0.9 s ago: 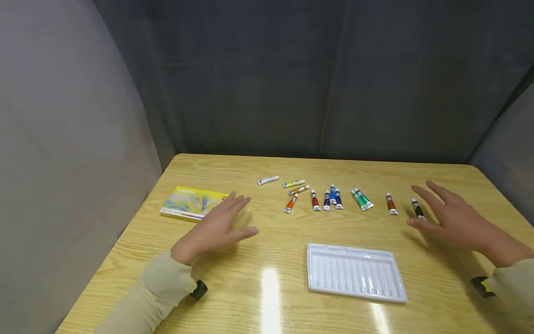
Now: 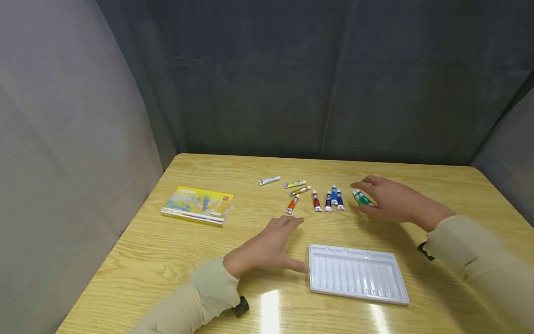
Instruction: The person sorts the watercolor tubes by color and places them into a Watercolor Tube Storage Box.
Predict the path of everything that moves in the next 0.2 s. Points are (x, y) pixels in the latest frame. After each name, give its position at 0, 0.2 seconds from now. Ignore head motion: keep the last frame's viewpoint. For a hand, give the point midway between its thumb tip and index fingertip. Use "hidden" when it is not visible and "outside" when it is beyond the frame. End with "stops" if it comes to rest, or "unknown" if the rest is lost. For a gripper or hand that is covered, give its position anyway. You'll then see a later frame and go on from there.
left hand: (314, 241) (325, 252)
right hand: (359, 197) (347, 196)

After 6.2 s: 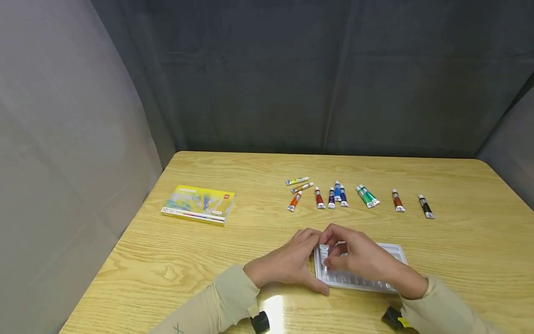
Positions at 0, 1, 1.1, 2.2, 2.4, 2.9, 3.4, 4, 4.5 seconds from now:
right hand: (328, 253) (329, 253) (330, 253) (328, 254) (328, 254) (329, 254) (334, 241) (334, 211) (319, 192)

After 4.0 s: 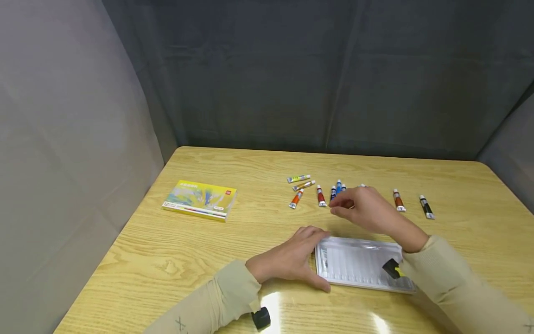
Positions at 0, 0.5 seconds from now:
right hand: (336, 209) (321, 190)

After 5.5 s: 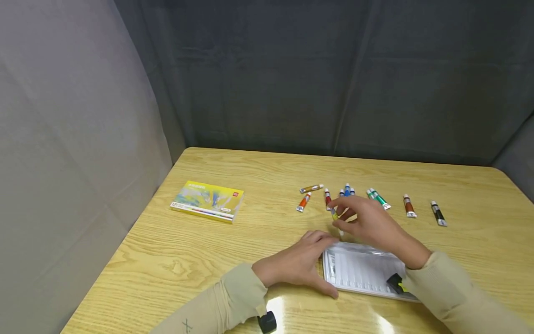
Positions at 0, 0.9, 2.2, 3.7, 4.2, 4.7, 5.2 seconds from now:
lemon yellow watercolor tube: (335, 219) (340, 243) (339, 263) stops
right hand: (337, 214) (341, 234) (342, 256) (339, 255) (341, 250) (345, 245) (346, 232)

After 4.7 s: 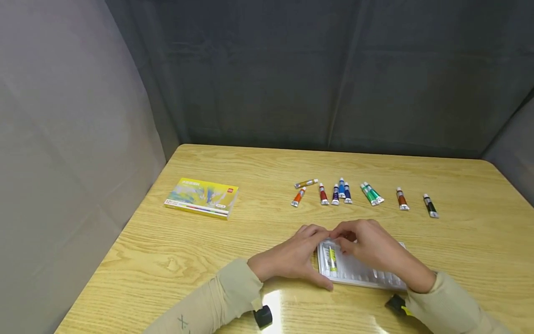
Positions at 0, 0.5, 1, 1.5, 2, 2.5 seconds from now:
right hand: (339, 239) (340, 227) (333, 208) (327, 192) (320, 183) (312, 182)

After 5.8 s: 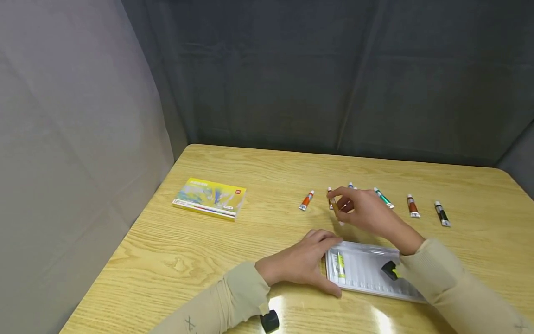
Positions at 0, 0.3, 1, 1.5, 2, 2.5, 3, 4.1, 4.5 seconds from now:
ochre watercolor tube: (336, 210) (341, 220) (348, 243) (348, 260) (348, 264) stops
right hand: (339, 205) (343, 214) (349, 237) (349, 252) (351, 259) (350, 259) (350, 258) (349, 259) (344, 256)

